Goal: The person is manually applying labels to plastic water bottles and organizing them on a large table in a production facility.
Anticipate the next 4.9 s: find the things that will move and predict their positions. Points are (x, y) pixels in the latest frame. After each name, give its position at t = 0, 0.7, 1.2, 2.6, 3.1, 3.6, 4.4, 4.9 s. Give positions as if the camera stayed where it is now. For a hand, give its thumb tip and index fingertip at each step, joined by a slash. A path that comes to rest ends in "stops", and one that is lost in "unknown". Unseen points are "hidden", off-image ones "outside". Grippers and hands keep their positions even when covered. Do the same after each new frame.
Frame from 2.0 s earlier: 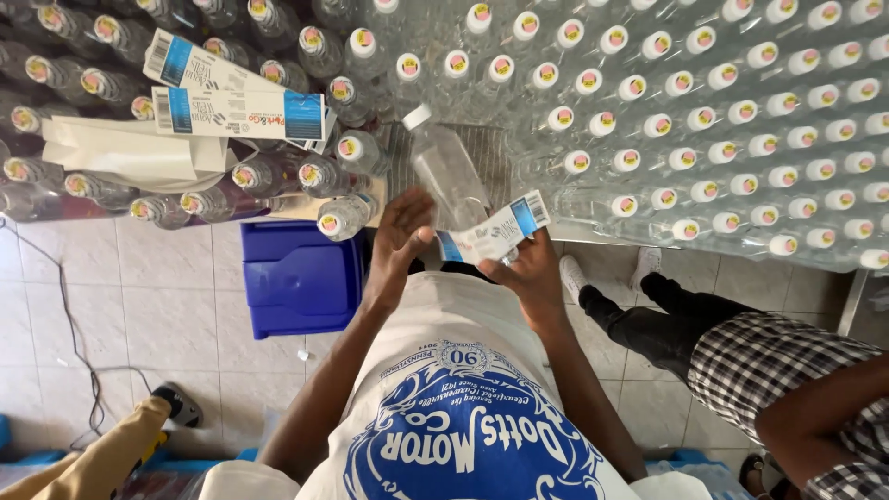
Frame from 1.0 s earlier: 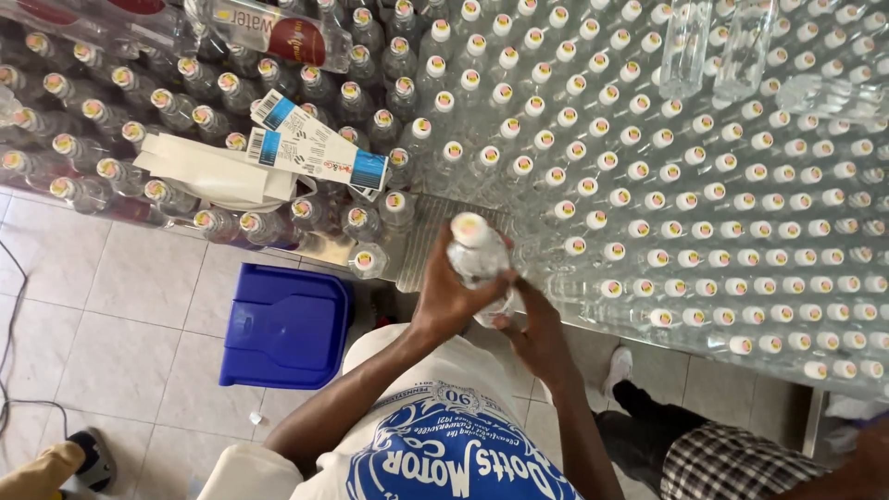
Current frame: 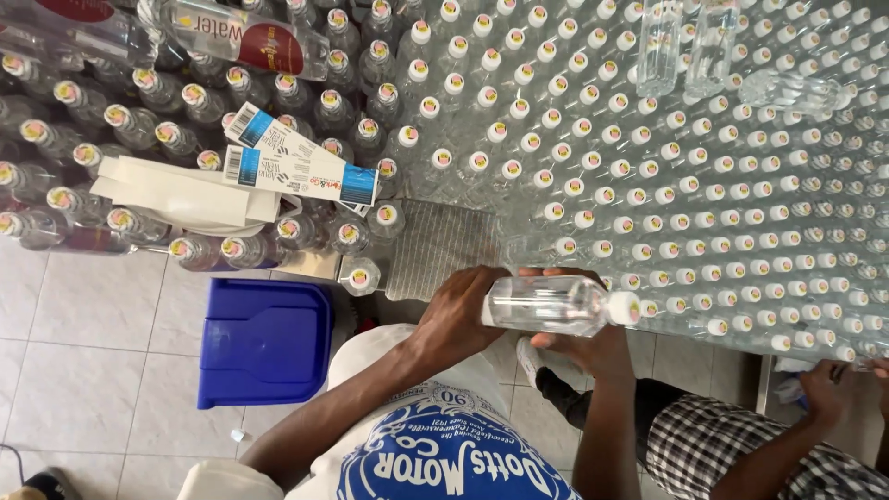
clear water bottle with white cap: (553, 306) (506, 110) (473, 131) hidden hidden hidden hidden hidden
clear water bottle with white cap: hidden hidden hidden (473, 267) (453, 259) (454, 254) stops
blue and white bottle label: (493, 303) (477, 124) hidden hidden hidden hidden hidden hidden
blue and white bottle label: (300, 175) (300, 175) (300, 175) (310, 169) (317, 171) (473, 237) (532, 282) (563, 311)
left hand: (510, 315)/(510, 275) (468, 298)/(453, 263) (454, 315)/(458, 282) (341, 190)/(341, 172) (333, 184)/(333, 181) (481, 239)/(486, 244) (533, 281)/(530, 273) (562, 300)/(566, 287)
right hand: (515, 349)/(539, 279) (493, 126)/(532, 74) (461, 146)/(467, 108) (469, 214)/(470, 221) (444, 213)/(465, 211) (464, 271)/(503, 222) (543, 284)/(547, 260) (568, 295)/(570, 282)

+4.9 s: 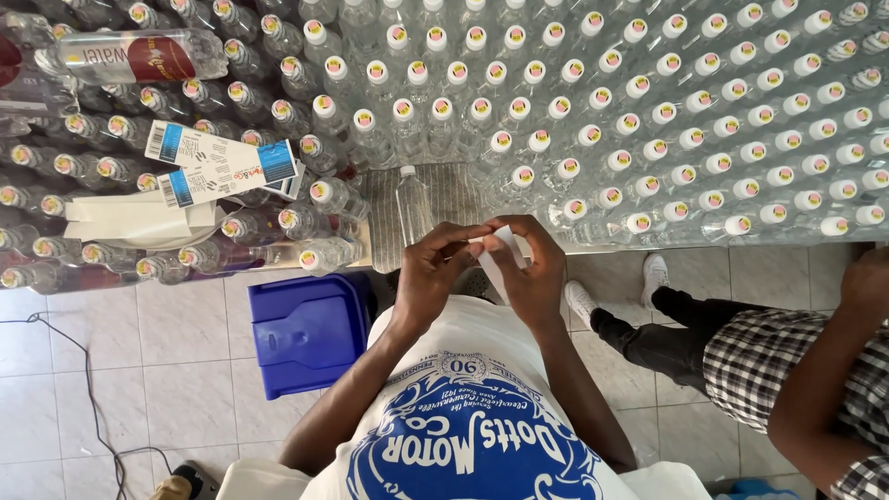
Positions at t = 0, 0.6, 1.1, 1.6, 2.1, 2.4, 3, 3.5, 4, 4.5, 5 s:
blue and white bottle label: (497, 253) (494, 252) (488, 258) (435, 226) (463, 209) (458, 220) (476, 190) (501, 201) (420, 218) (433, 251) (429, 257)
white label backing strip: hidden hidden hidden hidden hidden hidden (278, 198) (117, 214) (130, 208) (130, 208) hidden
left hand: (480, 242)/(486, 227) (469, 243)/(476, 228) (464, 247)/(472, 231) (380, 203)/(367, 181) (408, 228)/(399, 215) (444, 249)/(442, 214) (164, 210)/(173, 196) (88, 218)/(66, 209) (409, 229)/(404, 211) (408, 252)/(404, 243) (408, 249)/(400, 257)
right hand: (487, 235)/(492, 220) (487, 229)/(493, 213) (484, 234)/(501, 200) (484, 280)/(485, 262) (502, 208)/(499, 208) (443, 234)/(443, 224) (524, 211)/(532, 216) (501, 212)/(509, 209) (434, 239)/(442, 235) (440, 254)/(433, 253) (435, 246)/(442, 251)

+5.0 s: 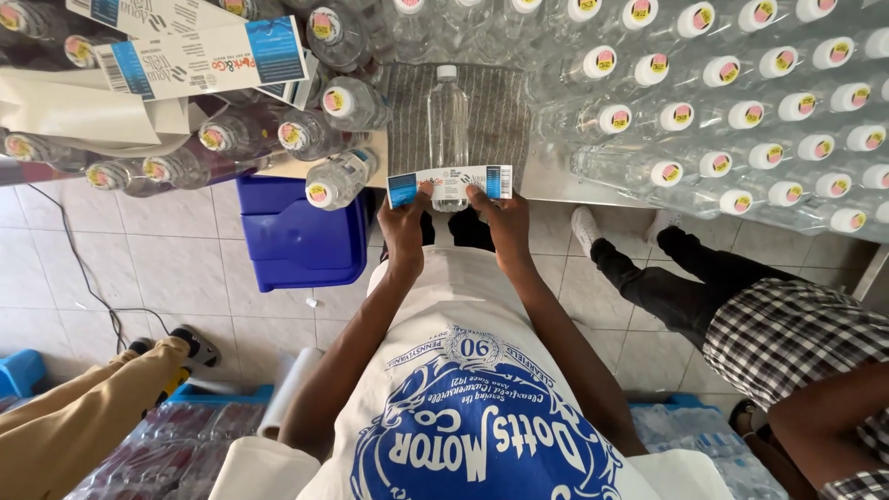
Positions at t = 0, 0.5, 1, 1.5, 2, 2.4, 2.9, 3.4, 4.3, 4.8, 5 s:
clear water bottle with white cap: (447, 139) (447, 139) (447, 139) (447, 139) (481, 145) (434, 154) (433, 183) (545, 193) (562, 226) outside outside
blue and white bottle label: (449, 186) (450, 185) (449, 186) (450, 183) (527, 216) (522, 175) (486, 225) (426, 165) (473, 223) outside outside
left hand: (430, 184)/(420, 192) (434, 183)/(422, 185) (430, 188)/(419, 187) (438, 184)/(427, 184) (453, 227)/(411, 146) (436, 100)/(398, 81) (470, 161)/(414, 115) (581, 294)/(550, 125) (511, 270)/(488, 179) (464, 233)/(464, 182) (420, 220)/(417, 175)
right hand: (465, 186)/(470, 190) (464, 183)/(470, 186) (466, 187)/(471, 188) (462, 193)/(473, 184) (509, 248)/(549, 184) (509, 241)/(566, 200) (465, 247)/(504, 147) (512, 261)/(559, 155) (507, 272)/(555, 152) outside outside

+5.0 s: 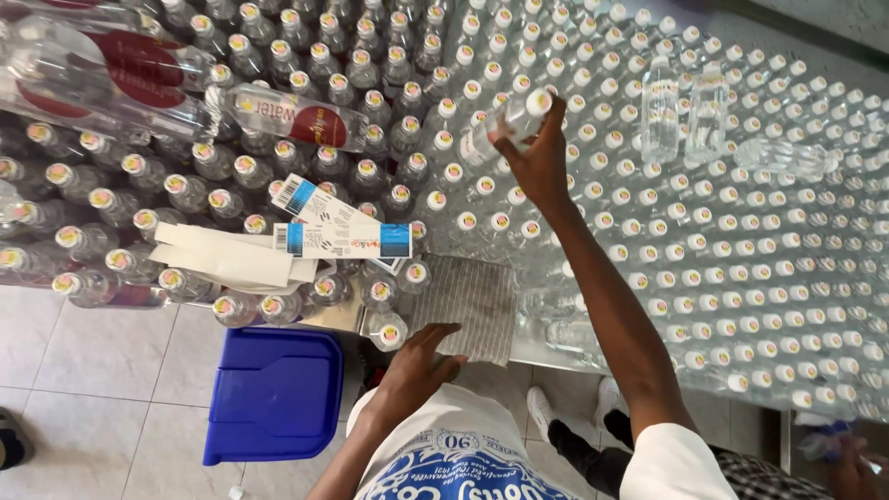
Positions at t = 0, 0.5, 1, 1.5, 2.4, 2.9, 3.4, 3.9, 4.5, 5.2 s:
clear water bottle with white cap: (506, 128) (480, 148) hidden hidden hidden hidden (451, 140) (572, 171) (460, 121) hidden
clear water bottle with white cap: hidden hidden (480, 131) (566, 84) (527, 107) (481, 128) hidden hidden hidden (480, 131)
blue and white bottle label: (475, 147) hidden hidden hidden hidden hidden hidden (507, 195) (434, 135) hidden
left hand: (466, 359)/(460, 327) (454, 367)/(459, 341) (439, 371)/(443, 346) (450, 387)/(455, 359) (458, 362)/(464, 345) (418, 349)/(427, 336) (410, 356)/(417, 344) (443, 360)/(452, 347) (406, 362)/(413, 346) (407, 344)/(417, 332)
right hand: (490, 135)/(541, 90) (463, 169)/(482, 125) (463, 130)/(485, 123) (588, 72)/(619, 79) (537, 80)/(558, 69) (467, 124)/(487, 115) (432, 132)/(449, 124) (630, 140)/(631, 129) (468, 96)/(485, 93) (471, 133)/(489, 120)

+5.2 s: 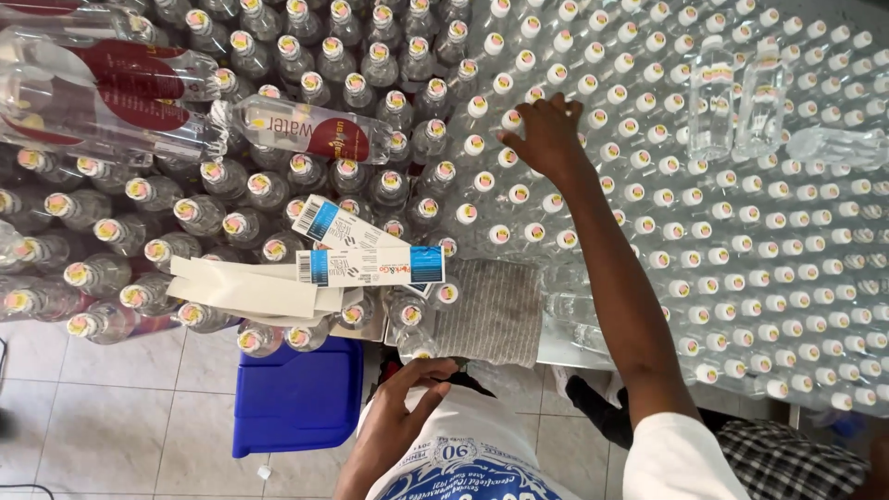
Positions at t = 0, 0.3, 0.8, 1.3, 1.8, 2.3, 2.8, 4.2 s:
clear water bottle with white cap: (510, 131) (513, 121) (720, 274) (500, 323) stops
blue and white bottle label: (369, 267) (369, 267) (369, 267) (377, 273) (375, 271) (401, 287) (355, 329) (576, 348)
left hand: (447, 383)/(455, 365) (451, 396)/(459, 380) (392, 341)/(393, 322) (383, 309)/(391, 289) (378, 287)/(390, 277) (402, 314)/(389, 311) (345, 301)/(346, 310) (559, 343)/(559, 338)
right hand: (498, 133)/(517, 116) (518, 114)/(535, 97) (776, 269)/(813, 239) (497, 276)/(504, 279) (519, 309)/(526, 281) (512, 295)/(511, 305) (518, 305)/(512, 288) (580, 379)/(595, 335)

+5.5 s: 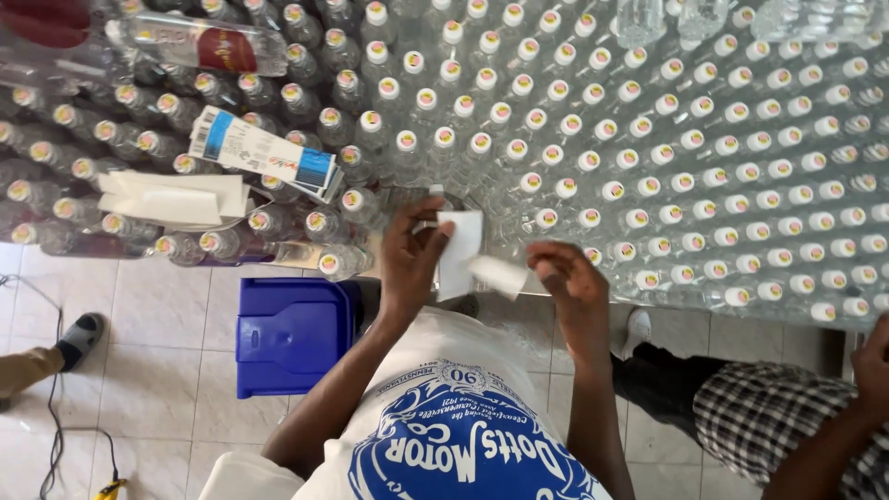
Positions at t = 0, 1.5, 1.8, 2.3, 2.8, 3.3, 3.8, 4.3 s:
blue and white bottle label: (460, 253) (428, 248) (431, 249) (530, 243) (486, 241) (447, 236) (444, 260) (443, 269)
left hand: (445, 225)/(437, 202) (435, 273)/(426, 200) (409, 206)/(445, 236) (58, 181)/(79, 161) (474, 276)/(473, 236) (425, 258)/(422, 247) (427, 261)/(424, 262) (430, 264)/(423, 274)
right hand: (537, 263)/(533, 246) (433, 259)/(447, 243) (450, 261)/(452, 254) (557, 254)/(558, 251) (499, 255)/(507, 243) (465, 287)/(449, 276) (463, 264)/(466, 272) (460, 273)/(462, 275)

